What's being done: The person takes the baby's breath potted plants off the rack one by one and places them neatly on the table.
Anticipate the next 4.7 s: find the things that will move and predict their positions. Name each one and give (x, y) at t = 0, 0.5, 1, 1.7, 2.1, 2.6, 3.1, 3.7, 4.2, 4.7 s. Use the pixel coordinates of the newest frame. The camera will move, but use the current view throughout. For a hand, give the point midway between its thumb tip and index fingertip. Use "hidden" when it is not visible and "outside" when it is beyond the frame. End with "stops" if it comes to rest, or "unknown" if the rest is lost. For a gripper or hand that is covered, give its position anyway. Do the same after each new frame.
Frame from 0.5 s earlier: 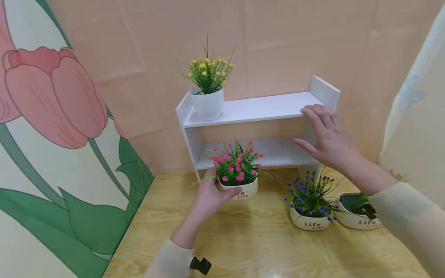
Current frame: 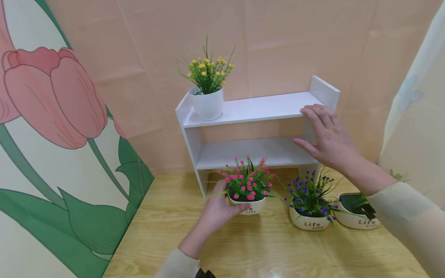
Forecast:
pink flower plant in oval white pot: (247, 191) (253, 201) (254, 204) stops
left hand: (250, 191) (254, 199) (259, 199) (259, 204) (254, 204) (242, 201) (218, 184) (208, 127) (203, 102) (208, 92)

